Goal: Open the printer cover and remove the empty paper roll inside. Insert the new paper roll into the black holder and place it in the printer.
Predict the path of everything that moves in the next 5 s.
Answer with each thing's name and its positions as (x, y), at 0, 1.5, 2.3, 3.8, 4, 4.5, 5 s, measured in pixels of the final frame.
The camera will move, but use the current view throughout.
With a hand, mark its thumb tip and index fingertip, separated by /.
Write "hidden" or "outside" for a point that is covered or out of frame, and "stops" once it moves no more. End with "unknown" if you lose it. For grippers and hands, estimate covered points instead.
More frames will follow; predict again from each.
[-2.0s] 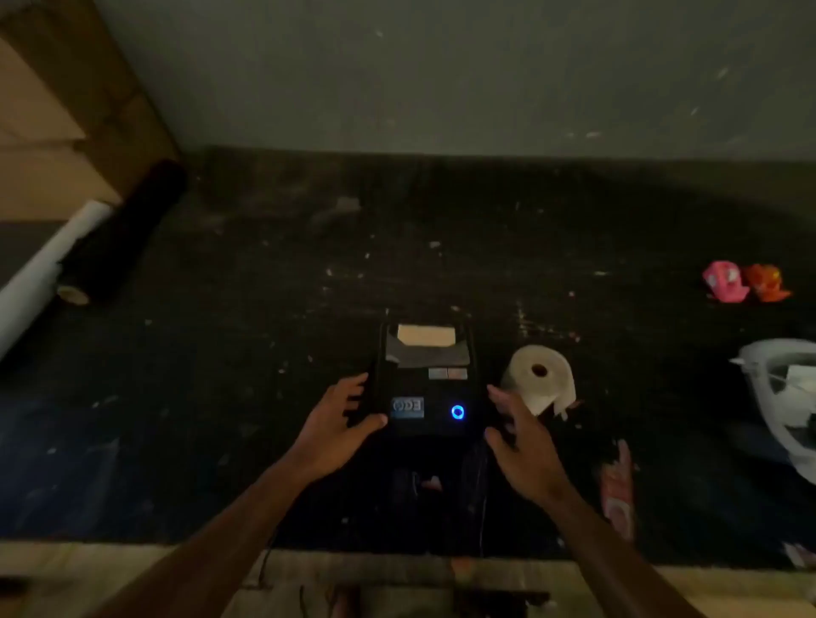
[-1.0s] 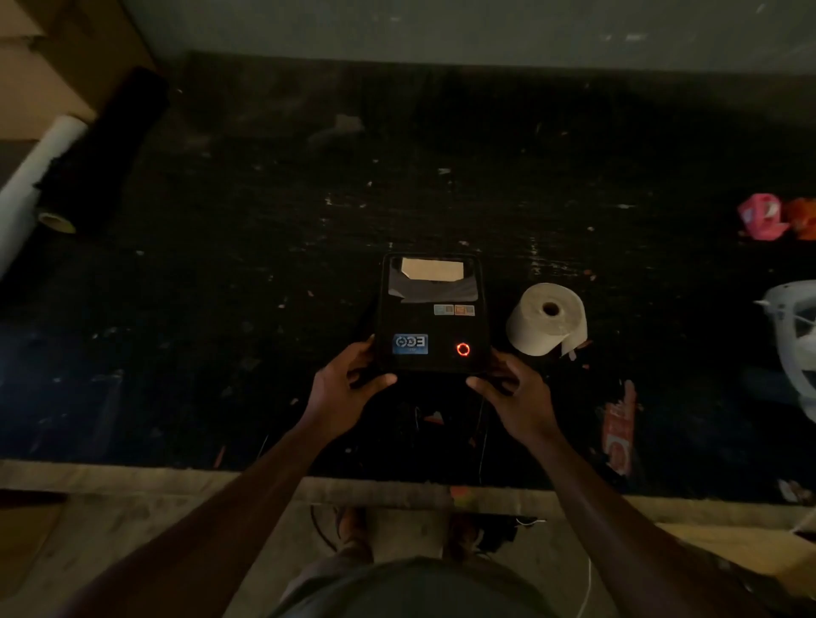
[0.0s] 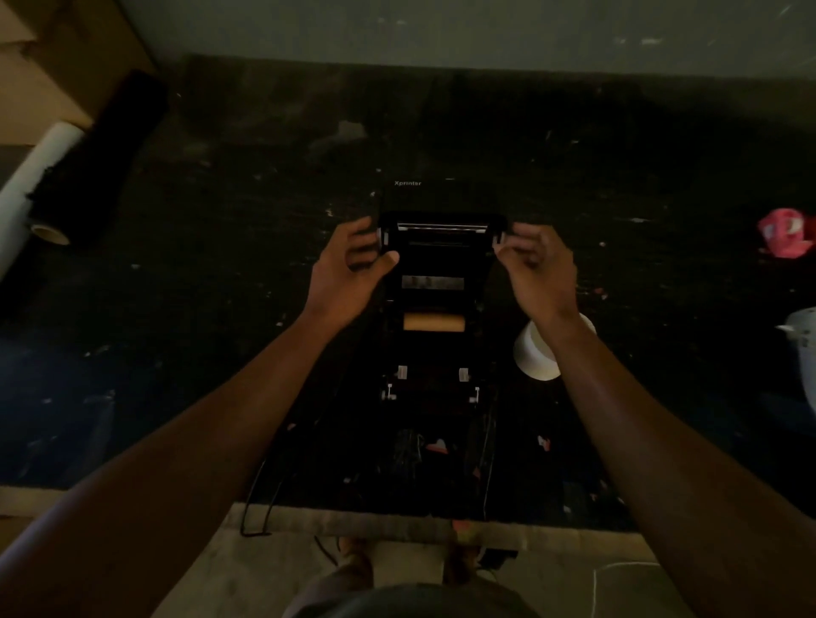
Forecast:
empty brown cardboard core: (433, 322) (487, 394) (552, 419) (574, 432) stops
white paper roll: (544, 349) (544, 349) (544, 349) (580, 341) (577, 337) (559, 347) (563, 342)
left hand: (395, 255)/(369, 222) (460, 391)/(462, 362) (533, 410)/(532, 382) (618, 373)/(578, 332) (610, 371)/(575, 308) (575, 377)/(575, 312) (575, 339)/(552, 305)
right hand: (500, 247)/(514, 230) (568, 398)/(565, 403) (600, 443)/(600, 435) (630, 447)/(640, 437) (630, 447)/(640, 437) (629, 447)/(640, 438) (647, 410)/(662, 399)

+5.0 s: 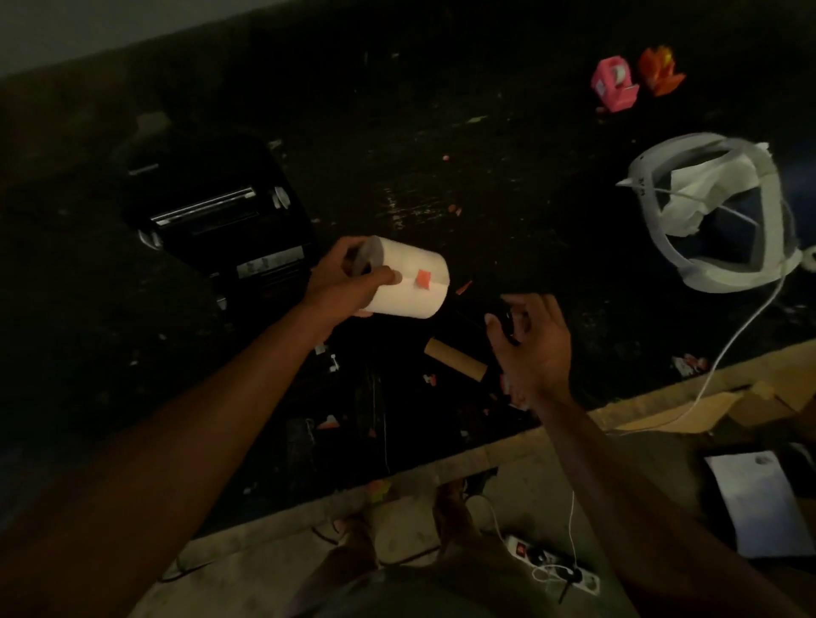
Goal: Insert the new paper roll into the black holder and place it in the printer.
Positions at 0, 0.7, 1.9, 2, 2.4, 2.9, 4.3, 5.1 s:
white paper roll: (402, 278) (362, 314) (306, 362) (304, 363) (297, 357) (292, 354) (297, 356) (285, 360)
black plastic spindle: hidden hidden hidden (509, 332) (443, 298) (382, 339) (341, 341) (328, 347)
black plastic roll end guide: hidden hidden hidden hidden hidden hidden (499, 367) (418, 339)
small orange tape piece: (423, 278) (455, 311) (457, 352) stops
left hand: (399, 273)/(376, 245) (330, 319)/(314, 294) (257, 388)/(281, 346) (249, 390)/(280, 347) (241, 384)/(273, 340) (236, 383)/(268, 339) (241, 371)/(266, 350) (227, 377)/(259, 349)
right hand: (490, 317)/(506, 300) (454, 316)/(456, 317) (501, 341)/(509, 325) (498, 339)/(505, 326) (463, 320)/(463, 307) (420, 349)/(410, 329) (498, 384)/(494, 351) (408, 349)/(409, 316)

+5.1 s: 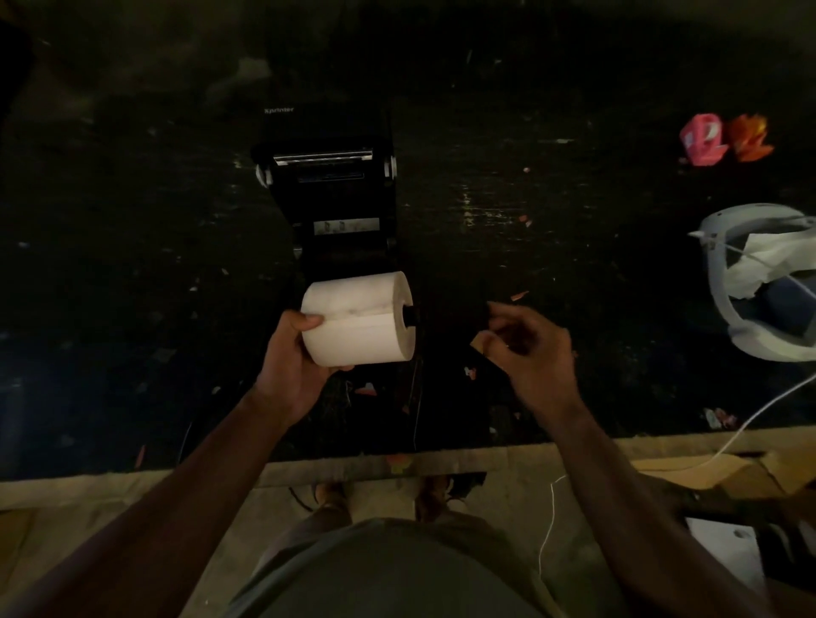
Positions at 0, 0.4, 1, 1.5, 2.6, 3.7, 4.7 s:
white paper roll: (358, 319) (356, 322) (362, 330) (391, 322) (579, 295) (503, 305) (361, 301)
black plastic spindle: (411, 315) (410, 319) (419, 328) hidden (551, 277) (460, 293) (378, 294)
black plastic roll end guide: (491, 329) (420, 329) (417, 331) hidden hidden hidden hidden
black plastic roll end guide: hidden hidden hidden hidden hidden (407, 278) (365, 292)
left hand: (322, 319)/(343, 302) (318, 323)/(343, 306) (340, 334)/(347, 299) (366, 326)/(362, 279) (455, 351)/(454, 303) (416, 283)/(417, 257) (308, 321)/(344, 307)
right hand: (479, 335)/(486, 306) (423, 346)/(425, 311) (419, 352)/(422, 316) (431, 316)/(427, 322) (635, 315)/(594, 302) (555, 308)/(552, 311) (335, 339)/(383, 271)

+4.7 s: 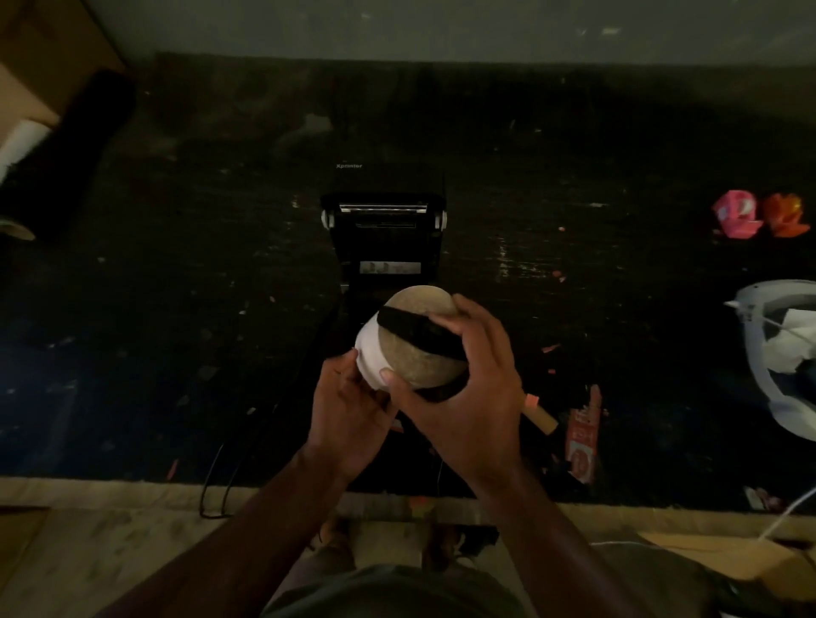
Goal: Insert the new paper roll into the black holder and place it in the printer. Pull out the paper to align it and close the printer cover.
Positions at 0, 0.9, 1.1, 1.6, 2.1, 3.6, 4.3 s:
white paper roll: (411, 340) (346, 364) (343, 345) (379, 286) (388, 298) (384, 303) (387, 306)
black plastic spindle: (427, 335) (389, 352) hidden hidden hidden hidden hidden
black plastic roll end guide: (420, 333) (385, 350) (386, 334) hidden hidden hidden hidden
left hand: (358, 353)/(389, 344) (308, 380)/(323, 374) (315, 364)/(315, 352) (360, 311)/(340, 282) (371, 319)/(349, 292) (356, 331)/(352, 332) (359, 338)/(358, 335)
right hand: (389, 373)/(437, 314) (363, 387)/(391, 338) (368, 363)/(389, 327) (403, 309)/(421, 288) (410, 315)/(426, 299) (406, 325)/(411, 322) (412, 336)/(416, 334)

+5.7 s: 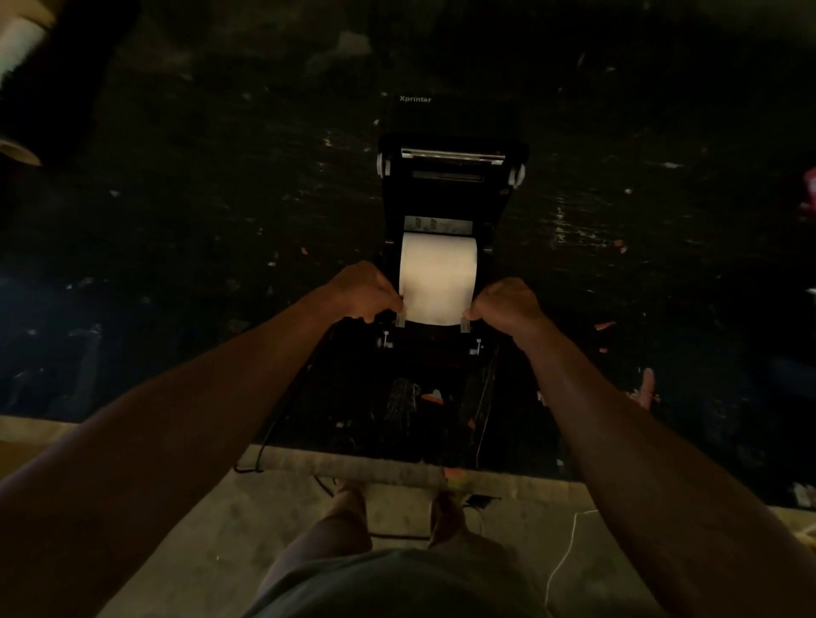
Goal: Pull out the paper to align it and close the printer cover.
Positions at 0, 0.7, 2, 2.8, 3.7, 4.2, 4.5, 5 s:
black printer cover: (451, 162) (451, 162) (451, 162) (451, 162) (451, 162) (451, 162) (449, 161) (444, 252)
white paper roll: (439, 273) (439, 272) (437, 273) (435, 272) (433, 279) (421, 415) stops
left hand: (402, 309)/(395, 307) (403, 306)/(387, 308) (422, 366)/(422, 345) (415, 343)/(426, 338) (399, 383)/(415, 377) (371, 244)/(370, 231) (393, 127)/(395, 140) (379, 277)/(371, 252)
right hand: (469, 314)/(478, 315) (460, 303)/(466, 307) (441, 375)/(439, 342) (446, 352)/(442, 350) (460, 390)/(456, 391) (509, 250)/(505, 249) (501, 110)/(525, 110) (508, 284)/(522, 268)

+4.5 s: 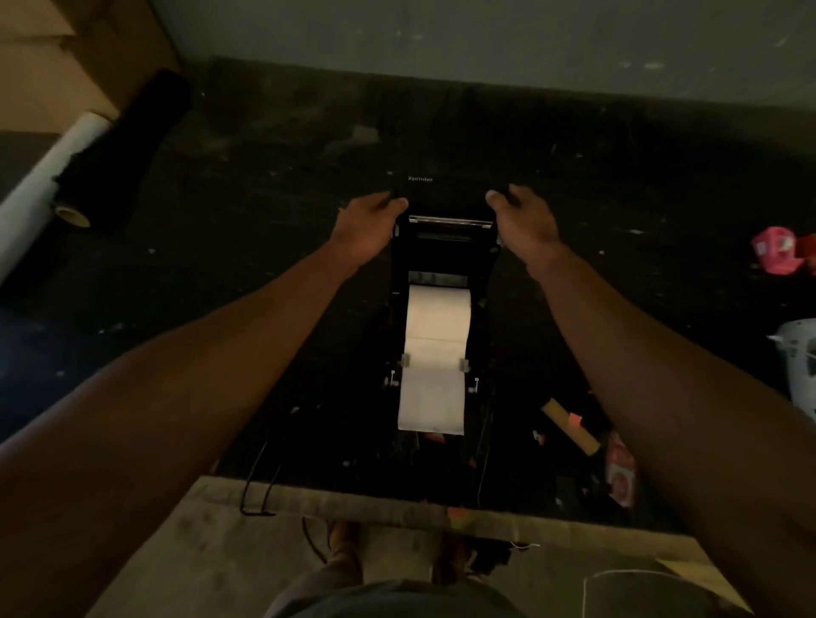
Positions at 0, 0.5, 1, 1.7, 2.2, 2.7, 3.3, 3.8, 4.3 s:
black printer cover: (447, 226) (444, 298) (442, 328) stops
left hand: (404, 199)/(404, 209) (391, 317)/(383, 297) (388, 375)/(378, 346) stops
right hand: (488, 188)/(507, 188) (500, 323)/(511, 311) (487, 383)/(500, 360) stops

